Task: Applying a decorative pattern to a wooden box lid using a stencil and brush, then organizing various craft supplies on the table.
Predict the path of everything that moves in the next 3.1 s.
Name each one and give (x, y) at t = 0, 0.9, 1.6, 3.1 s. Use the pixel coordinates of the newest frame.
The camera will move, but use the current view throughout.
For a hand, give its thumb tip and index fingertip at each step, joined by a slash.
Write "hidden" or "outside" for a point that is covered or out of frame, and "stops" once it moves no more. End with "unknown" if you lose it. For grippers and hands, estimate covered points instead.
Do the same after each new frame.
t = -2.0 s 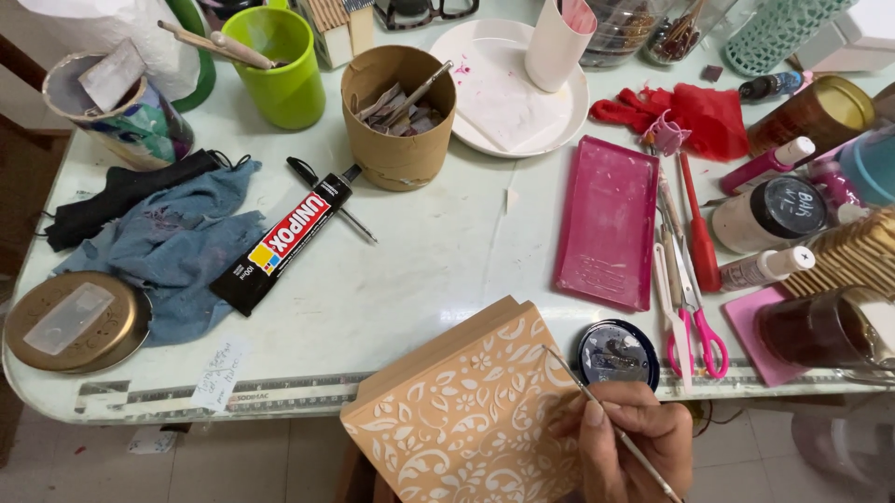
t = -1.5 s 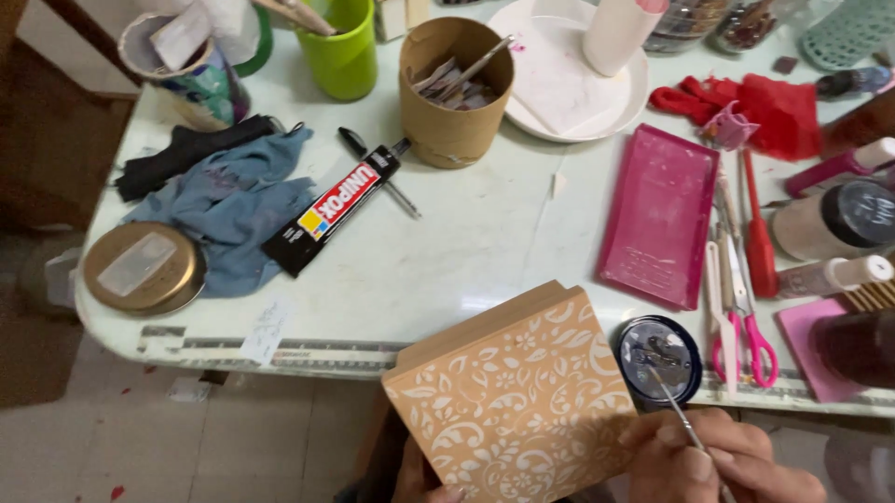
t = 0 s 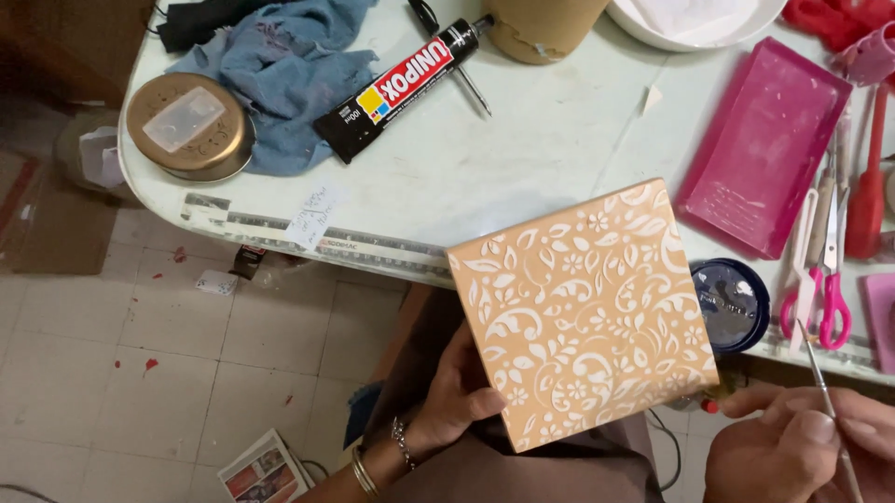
wooden box with white floral pattern: (585, 314) (572, 311) (564, 310) (571, 295)
thin paintbrush: (828, 405) (846, 450) (849, 461) (830, 445)
left hand: (500, 393)/(501, 317) (488, 395)/(491, 328) (483, 395)/(488, 329) (469, 375)/(481, 312)
right hand: (820, 421)/(832, 405) (847, 455)/(863, 448) (846, 454)/(866, 460) (824, 460)/(837, 455)

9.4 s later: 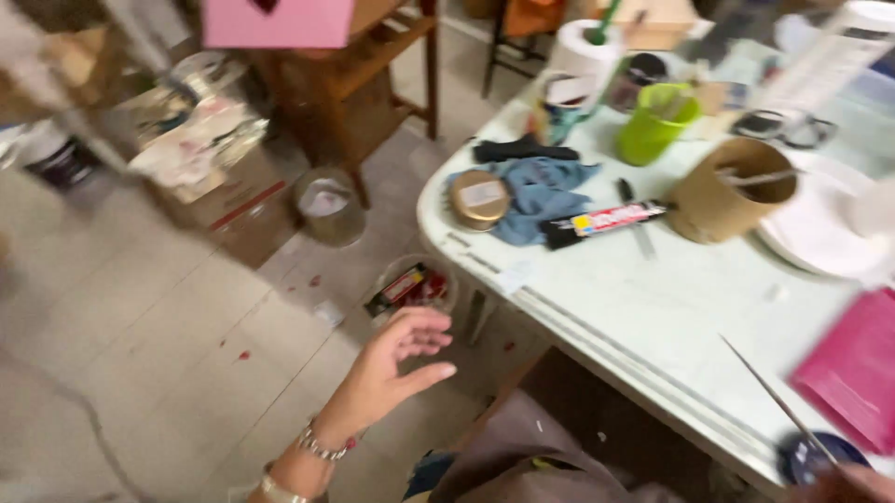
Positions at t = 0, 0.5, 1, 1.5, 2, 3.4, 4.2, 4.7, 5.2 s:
thin paintbrush: (782, 404) (844, 204) (680, 111) (673, 117) (750, 89) outside outside stops
blue cleaning rag: (538, 193) (538, 193) (542, 169) (554, 168) (592, 130) (741, 215) hidden hidden hidden
left hand: (452, 367)/(452, 325) (508, 308)/(518, 296) (544, 206)/(554, 172) (551, 195)/(549, 189) (553, 134)/(550, 130) (827, 395)/(853, 385) unknown
right hand: outside/(832, 472) outside (697, 72)/(705, 88) (699, 60)/(699, 86) (798, 70)/(791, 84) outside outside outside outside

